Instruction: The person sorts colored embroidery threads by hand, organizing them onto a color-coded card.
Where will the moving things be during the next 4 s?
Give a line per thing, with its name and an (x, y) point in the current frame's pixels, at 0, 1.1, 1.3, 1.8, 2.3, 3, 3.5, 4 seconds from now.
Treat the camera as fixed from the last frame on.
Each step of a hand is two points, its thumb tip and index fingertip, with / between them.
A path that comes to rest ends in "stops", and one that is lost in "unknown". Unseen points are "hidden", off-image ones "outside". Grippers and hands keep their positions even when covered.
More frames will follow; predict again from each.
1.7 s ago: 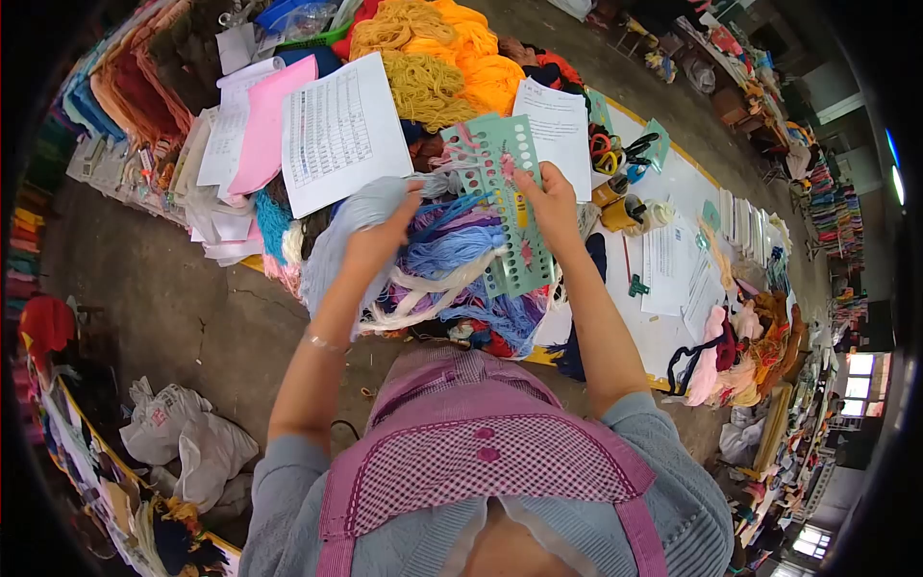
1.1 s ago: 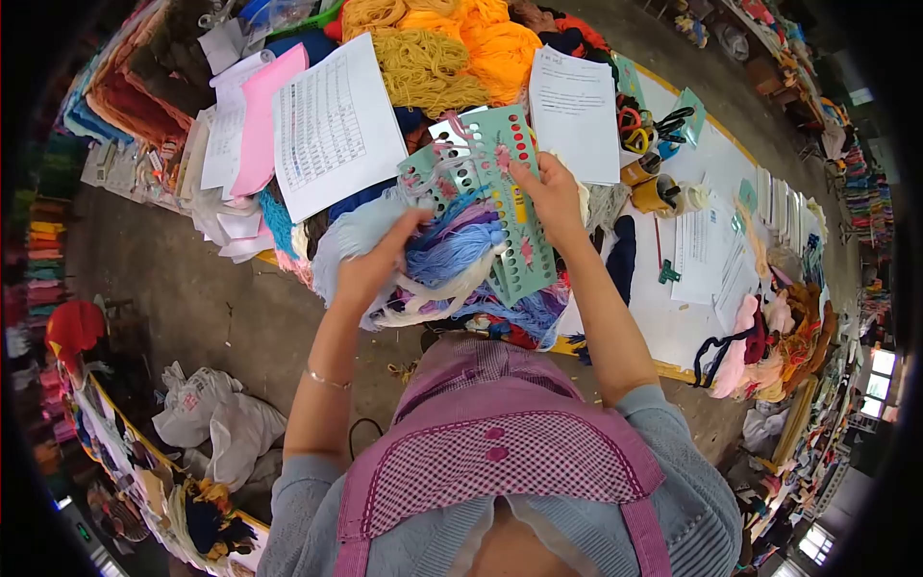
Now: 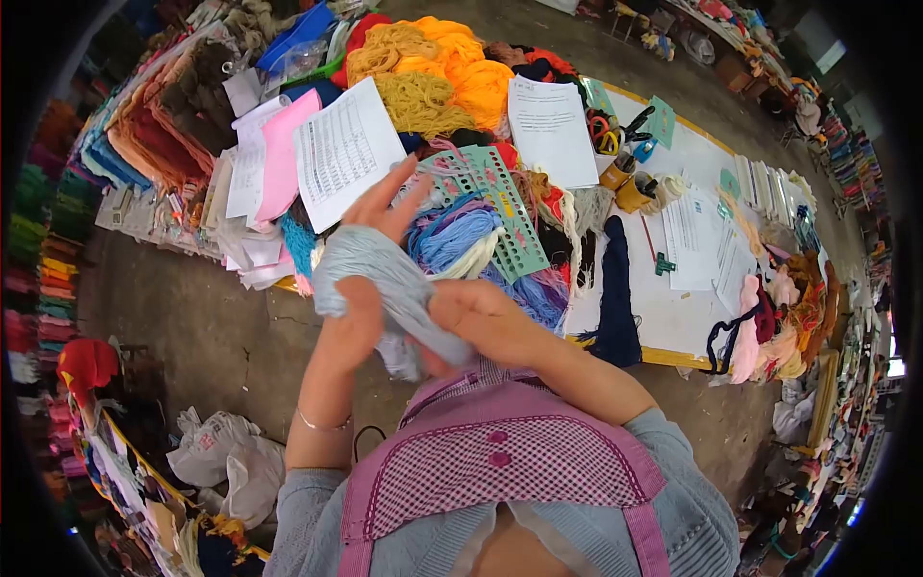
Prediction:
large pale blue thread bundle: (382, 281) (430, 262) (433, 260) (424, 255) (416, 248) (413, 247) (420, 262) (409, 259)
left hand: (393, 288)/(430, 188) (472, 257)/(486, 242) (483, 254)/(492, 238) (470, 257)/(479, 234) (446, 234)/(471, 231) (434, 234)/(455, 234) (435, 239)/(470, 232) (461, 264)/(468, 233)
right hand: (433, 298)/(418, 331) (520, 265)/(510, 267) (499, 276)/(492, 264) (491, 273)/(493, 265) (521, 244)/(509, 247) (491, 250)/(486, 251) (486, 251)/(469, 251) (499, 244)/(485, 243)

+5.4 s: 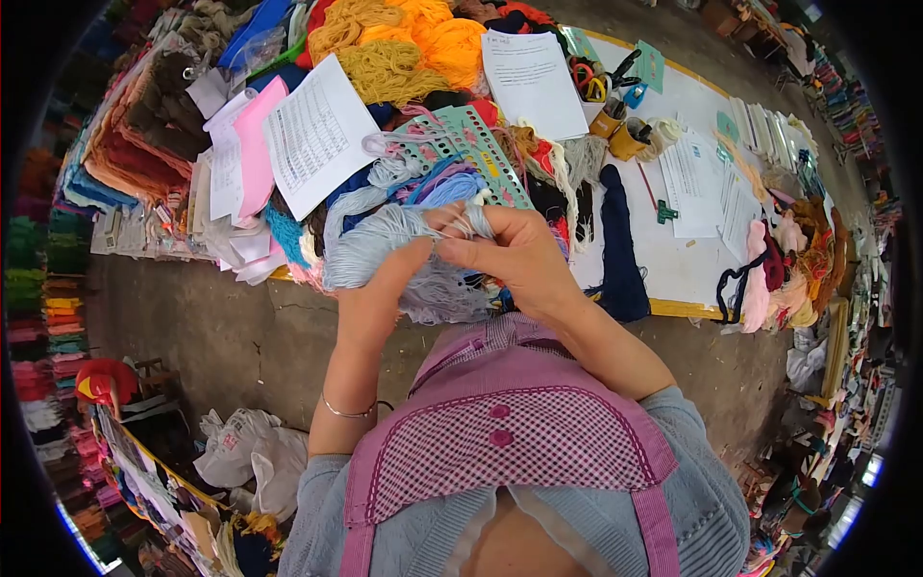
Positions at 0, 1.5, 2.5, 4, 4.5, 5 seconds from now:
large pale blue thread bundle: (378, 245) (384, 251) (411, 255) (363, 244) stops
left hand: (404, 227)/(442, 206) (398, 209)/(431, 200) (374, 217)/(454, 193) (415, 233)/(418, 210) (381, 235)/(406, 212) (423, 241)/(419, 216)
right hand: (447, 255)/(437, 244) (460, 229)/(446, 229) (451, 244)/(441, 241) (443, 245)/(438, 230) (436, 236)/(426, 231) (450, 237)/(438, 221)

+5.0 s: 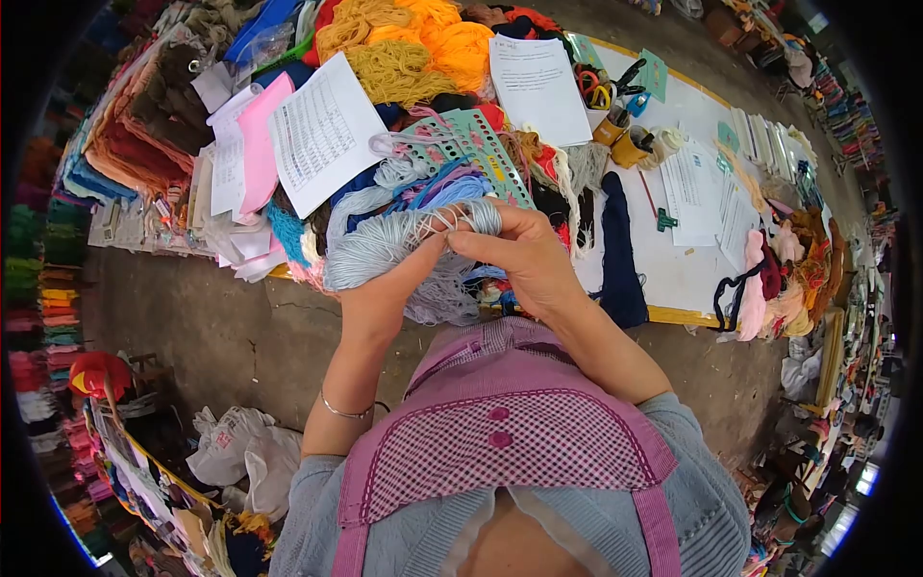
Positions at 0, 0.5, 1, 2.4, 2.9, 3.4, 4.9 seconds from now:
large pale blue thread bundle: (378, 248) (377, 248) (418, 257) (379, 253) (384, 259) (383, 250) (393, 257)
left hand: (434, 243)/(430, 217) (424, 234)/(429, 211) (391, 234)/(454, 204) (404, 229)/(416, 221) (398, 225)/(422, 217) (416, 238)/(421, 219) (432, 263)/(444, 222)
right hand: (462, 239)/(449, 223) (467, 226)/(455, 222) (456, 245)/(445, 241) (458, 243)/(445, 232) (464, 229)/(447, 218) (460, 251)/(456, 240) (446, 240)/(434, 237)

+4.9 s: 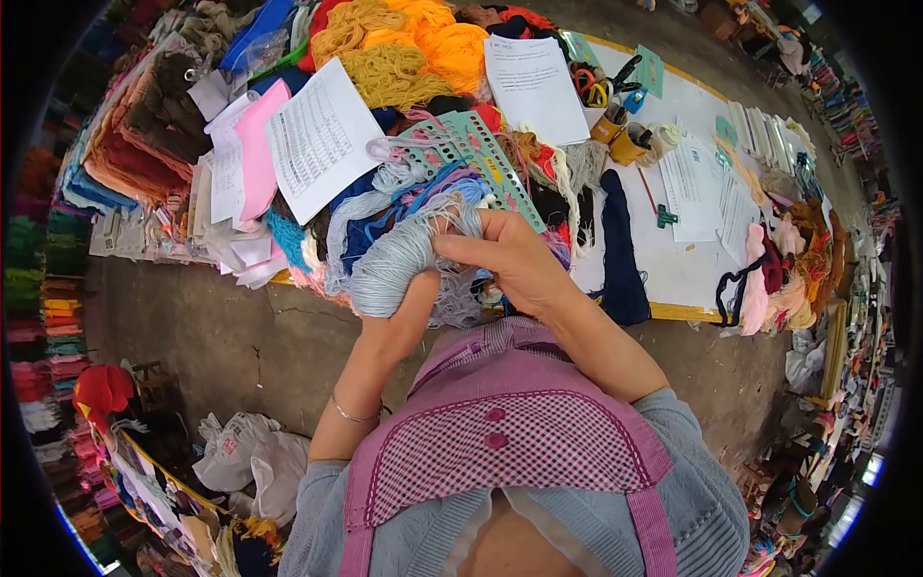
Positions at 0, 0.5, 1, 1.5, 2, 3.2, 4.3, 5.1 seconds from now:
large pale blue thread bundle: (392, 263) (372, 249) (322, 313) (337, 328) (267, 325) (402, 185) (384, 191) (392, 193)
green perforated thread card set: (479, 162) (479, 162) (479, 162) (479, 162) (479, 162) (478, 145) (452, 144) (452, 138)
thin pale blue thread bunch: hidden hidden (554, 238) (689, 216) (644, 160) (469, 146) (451, 160) (451, 157)
left hand: (431, 267)/(442, 226) (402, 246)/(419, 230) (207, 304)/(209, 327) (176, 365)/(182, 377) (310, 278)/(329, 239) (447, 158)/(439, 159) (433, 171)/(433, 170) (439, 171)/(433, 169)
right hand: (445, 244)/(433, 241) (457, 230)/(444, 230) (633, 199)/(631, 200) (810, 152)/(816, 162) (499, 205)/(503, 192) (464, 152)/(461, 148) (447, 175)/(446, 158) (449, 176)/(442, 148)

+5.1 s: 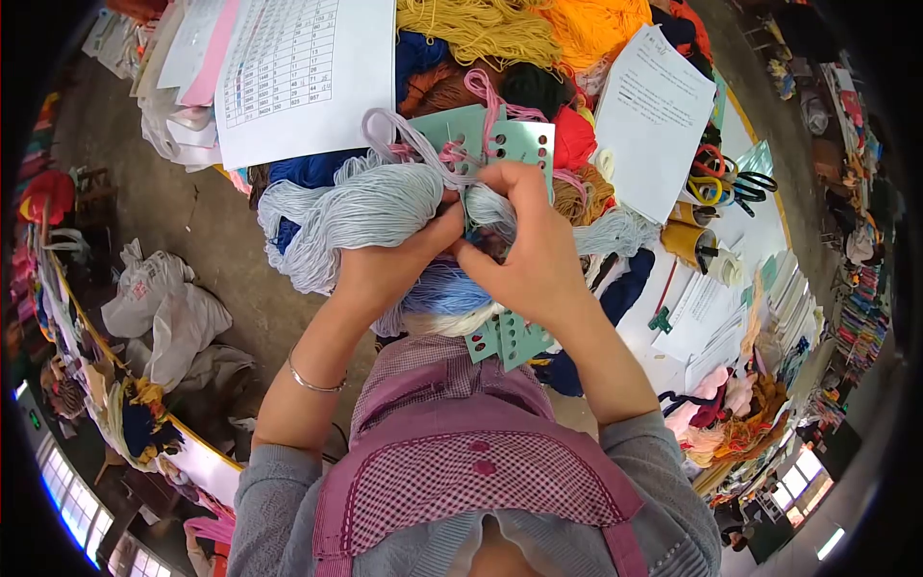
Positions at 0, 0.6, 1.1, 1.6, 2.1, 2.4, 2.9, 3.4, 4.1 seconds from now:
large pale blue thread bundle: (368, 209) (303, 208) (319, 204) (331, 199) (318, 200) (365, 213) (263, 261) (328, 224) (360, 202)
green perforated thread card set: (512, 234) (523, 250) (522, 244) (530, 237) (529, 245) (527, 242) (528, 262) (531, 263) (535, 256)
thin pale blue thread bunch: (490, 209) (425, 201) (467, 191) (479, 204) (457, 196) (470, 201) (427, 221) (481, 214) (458, 222)
left hand: (459, 214)/(454, 198) (342, 217)/(348, 205) (378, 201)/(392, 213) (436, 187)/(434, 233) (370, 191)/(392, 191) (462, 237)/(491, 196) (275, 270)/(301, 239) (428, 195)/(430, 209) (446, 221)/(437, 201)
right hand: (468, 240)/(488, 183) (470, 221)/(471, 171) (481, 218)/(511, 170) (485, 234)/(517, 193) (482, 209)/(499, 180) (478, 213)/(505, 159) (496, 211)/(458, 196) (470, 230)/(471, 205) (488, 251)/(488, 231)

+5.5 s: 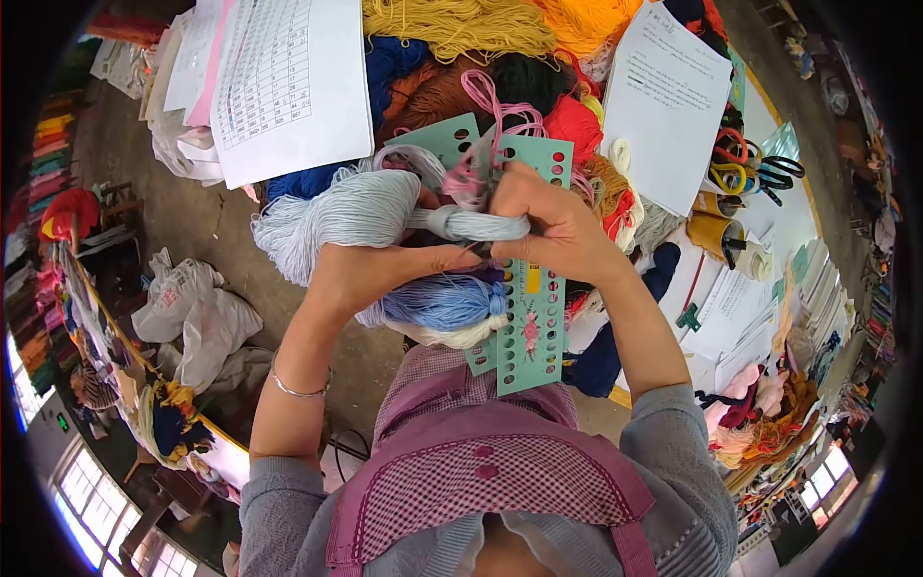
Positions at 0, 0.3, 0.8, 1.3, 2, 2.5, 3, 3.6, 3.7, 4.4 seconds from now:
large pale blue thread bundle: (346, 213) (334, 217) (307, 264) (345, 230) (330, 238) (348, 216) (347, 206) (348, 201) (349, 202) (353, 219)
green perforated thread card set: (531, 263) (536, 264) (536, 260) (528, 263) (525, 274) (542, 257) (534, 249) (531, 228) stops
thin pale blue thread bunch: (469, 224) (459, 227) (422, 228) (456, 214) (437, 223) (462, 232) (458, 208) (438, 204) (438, 205) (431, 223)
left hand: (465, 251)/(438, 211) (432, 232)/(417, 217) (382, 240)/(382, 211) (440, 238)/(431, 234) (385, 261)/(385, 229) (450, 230)/(439, 233) (440, 205)/(428, 216) (434, 206)/(408, 207) (439, 213)/(411, 204) (427, 243)/(417, 224)
right hand: (493, 269)/(505, 235) (465, 246)/(462, 224) (463, 235)/(454, 211) (598, 204)/(592, 199) (418, 158)/(468, 168) (417, 142)/(470, 142) (417, 116)/(463, 122) (442, 237)/(474, 185) (441, 238)/(473, 189) (444, 245)/(443, 212)

